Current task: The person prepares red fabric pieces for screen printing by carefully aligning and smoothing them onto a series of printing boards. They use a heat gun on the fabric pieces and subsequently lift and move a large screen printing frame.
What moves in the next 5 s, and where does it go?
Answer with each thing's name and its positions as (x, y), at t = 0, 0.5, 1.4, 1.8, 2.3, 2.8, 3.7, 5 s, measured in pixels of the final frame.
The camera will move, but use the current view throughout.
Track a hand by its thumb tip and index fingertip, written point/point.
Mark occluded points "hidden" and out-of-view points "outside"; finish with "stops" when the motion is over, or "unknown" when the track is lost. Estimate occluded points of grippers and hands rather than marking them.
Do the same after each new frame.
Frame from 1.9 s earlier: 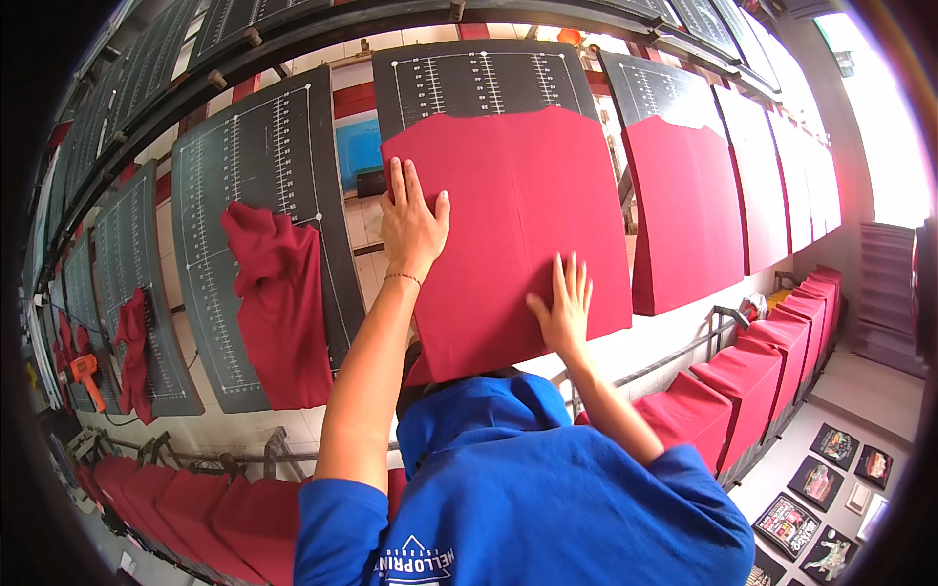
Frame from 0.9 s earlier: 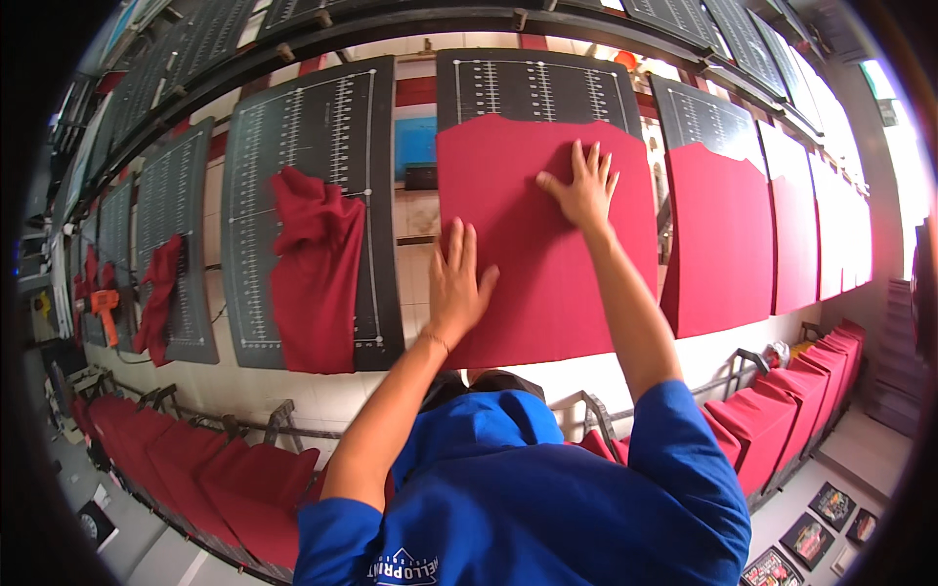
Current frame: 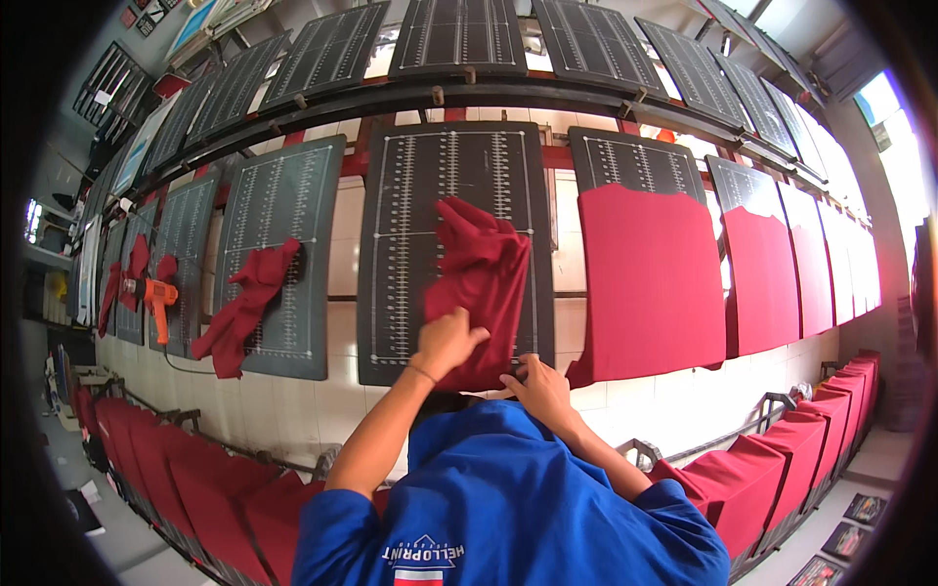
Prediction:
red fabric piece: (478, 286) (451, 287) (451, 273) (464, 282) (451, 277) (415, 291) (416, 290) (343, 5)
left hand: (477, 325)/(462, 324) (448, 247)/(453, 238) (450, 326)/(457, 326) (436, 365)/(436, 371) (438, 357)/(415, 316) (434, 431)/(432, 410) (409, 386)/(411, 380) unknown
right hand: (512, 383)/(525, 366) (457, 350)/(454, 346) (492, 323)/(493, 292) (472, 357)/(482, 341) (470, 343)/(467, 337) (436, 316)/(440, 332) (441, 317)/(445, 335) unknown

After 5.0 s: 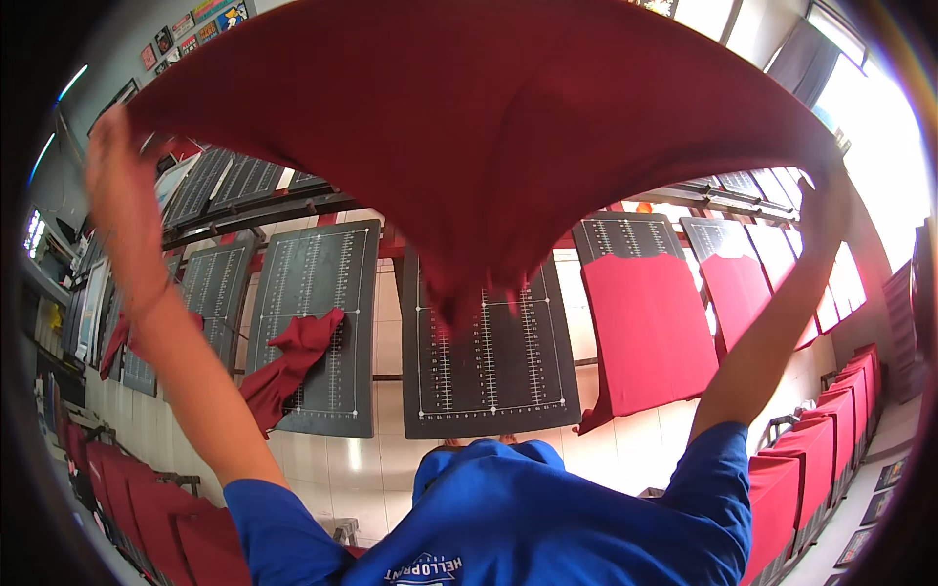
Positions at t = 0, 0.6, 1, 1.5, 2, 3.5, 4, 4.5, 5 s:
red fabric piece: (476, 125) (467, 307) (473, 336) (475, 365) (477, 362) (473, 344) (475, 360) (473, 352) (472, 341)
left hand: (104, 128)/(126, 115) (345, 424)/(343, 430) (386, 412)/(401, 416) (387, 466)/(395, 467) (382, 334)/(399, 338) (399, 309)/(390, 302) (381, 421)/(396, 425) (378, 431)/(392, 438) (417, 515)/(427, 526)
right hand: (804, 160)/(803, 145) (623, 388)/(625, 397) (581, 386)/(568, 394) (586, 444)/(579, 444) (570, 315)/(550, 329) (518, 259)/(536, 245) (585, 403)/(577, 403) (471, 322)/(473, 289) (437, 347)/(439, 315)

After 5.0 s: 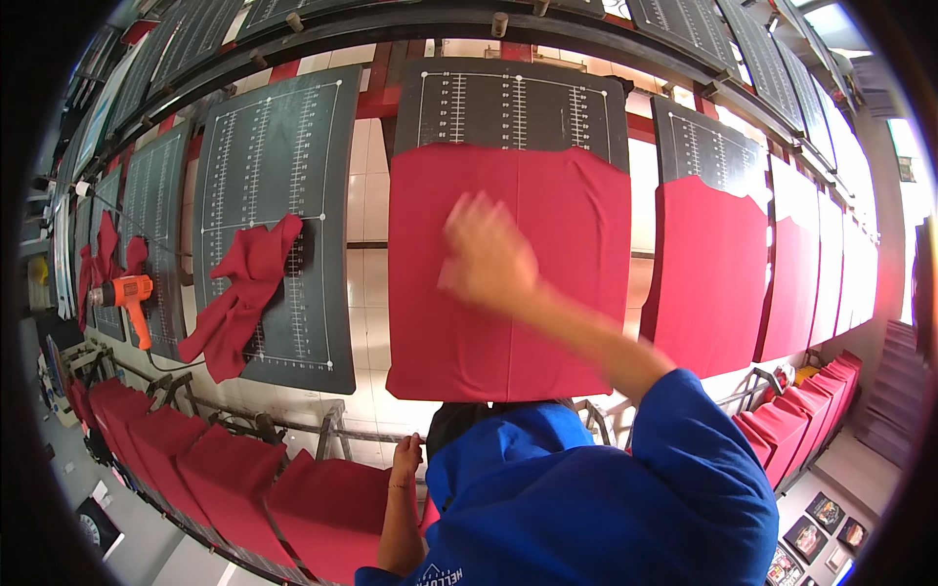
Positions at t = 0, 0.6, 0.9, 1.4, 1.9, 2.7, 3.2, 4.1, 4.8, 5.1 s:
red fabric piece: (513, 274) (511, 270) (511, 270) (523, 267) (504, 283) (502, 284) (502, 284) (491, 282) (514, 282) (506, 270)
left hand: (413, 433)/(422, 443) (396, 425)/(387, 418) (475, 356)/(446, 320) (548, 250)/(529, 210) unknown
right hand: (459, 270)/(467, 221) (386, 357)/(371, 308) (555, 256)/(570, 229) (600, 216)/(595, 218) (568, 252)/(556, 231) (579, 249)/(581, 240) (572, 282)/(588, 241) (566, 261)/(576, 224) (630, 371)/(636, 373) (535, 323)/(547, 282)

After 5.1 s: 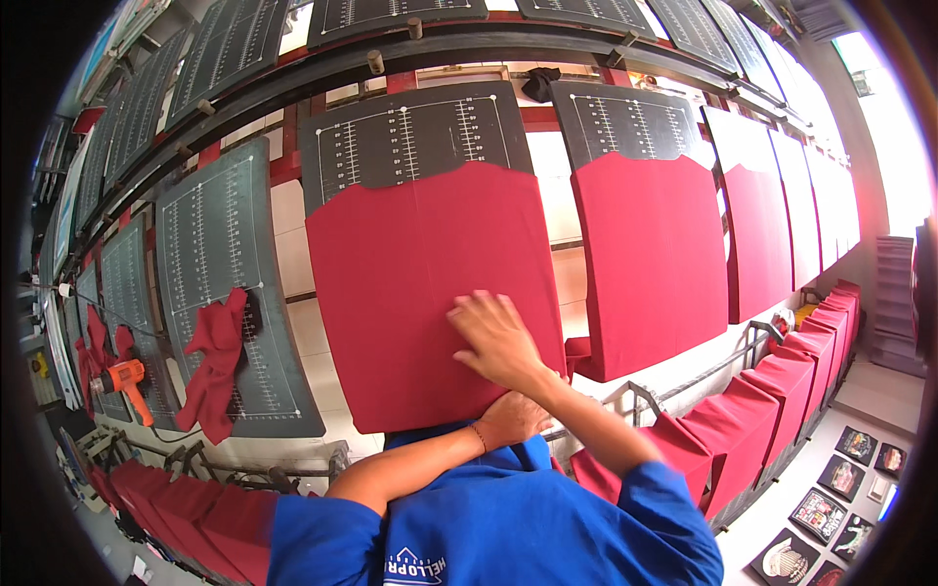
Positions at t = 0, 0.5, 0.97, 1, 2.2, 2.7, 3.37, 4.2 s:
left hand: (551, 414)/(561, 372) (436, 218)/(410, 182) (478, 366)/(452, 331) (472, 376)/(445, 342) (422, 213)/(411, 177) (412, 262)/(391, 224) (376, 326)/(344, 295) (377, 324)/(346, 294)
right hand: (470, 342)/(472, 301) (514, 314)/(545, 279) (478, 333)/(502, 294) (467, 330)/(488, 289) (424, 216)/(434, 178) (450, 379)/(470, 341) (440, 249)/(476, 207) (431, 206)/(470, 165)

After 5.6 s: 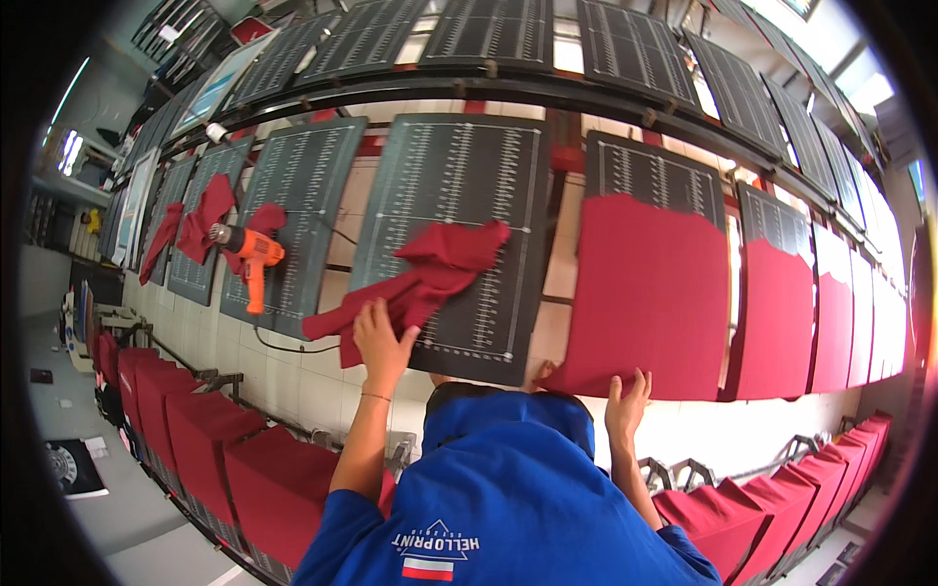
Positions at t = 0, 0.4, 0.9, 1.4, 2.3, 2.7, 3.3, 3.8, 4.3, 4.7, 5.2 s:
red fabric piece: (415, 286) (418, 278) (425, 266) (421, 275) (400, 275) (351, 285) (383, 36) (395, 215) (456, 247) (462, 261) (461, 301)
left hand: (410, 326)/(394, 310) (405, 267)/(409, 268) (406, 358)/(425, 345) (359, 282)/(382, 258) (378, 310)/(388, 297) (199, 258)/(205, 254) (150, 39)/(150, 34) (231, 315)/(231, 310) (352, 294)/(363, 291) (350, 331)/(369, 334) (347, 382)/(356, 381)
right hand: (609, 387)/(638, 369) (398, 341)/(408, 332) (429, 271)/(421, 283) (488, 268)/(489, 261) (381, 336)/(391, 311) (695, 362)/(690, 339) unknown

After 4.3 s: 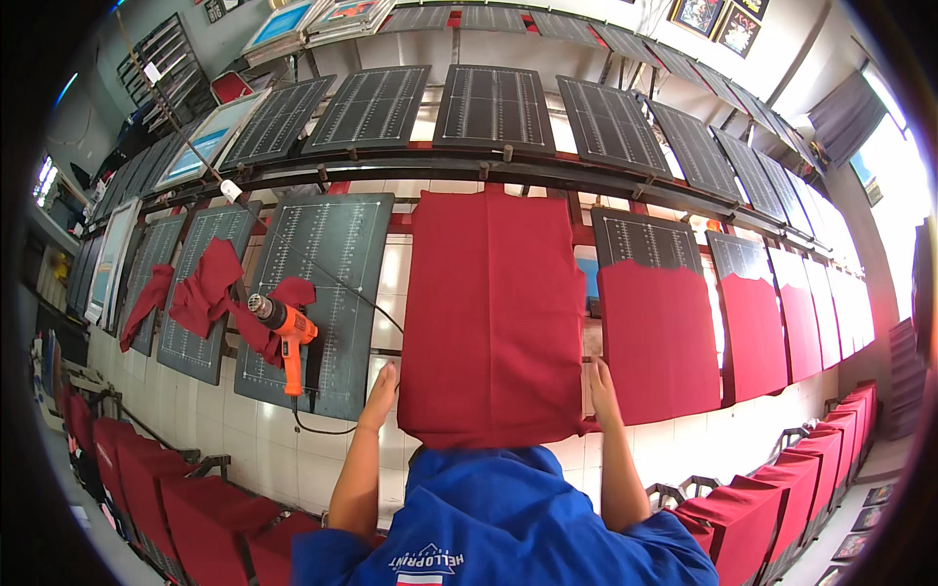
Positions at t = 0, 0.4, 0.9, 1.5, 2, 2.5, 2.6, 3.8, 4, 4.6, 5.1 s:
red fabric piece: (491, 319) (490, 331) (486, 367) (494, 356) (492, 343) (491, 347) (491, 348) (492, 348) (490, 346) (491, 341) (488, 337)
left hand: (396, 371)/(398, 367) (387, 408)/(404, 409) (384, 458)/(391, 457) (402, 303)/(418, 307) (400, 265)/(400, 272) (405, 266)/(402, 272) (404, 267)/(401, 273) (387, 383)/(401, 387) (388, 386)/(401, 389) (382, 421)/(395, 431) (393, 495)/(407, 501)
right hand: (587, 377)/(583, 373) (587, 420)/(572, 418) (583, 466)/(580, 466) (587, 320)/(572, 329) (594, 280)/(592, 283) (593, 286)/(593, 290) (591, 284)/(595, 287) (588, 415)/(579, 412) (579, 392)/(587, 379) (474, 435)/(455, 403) (433, 431)/(416, 400)

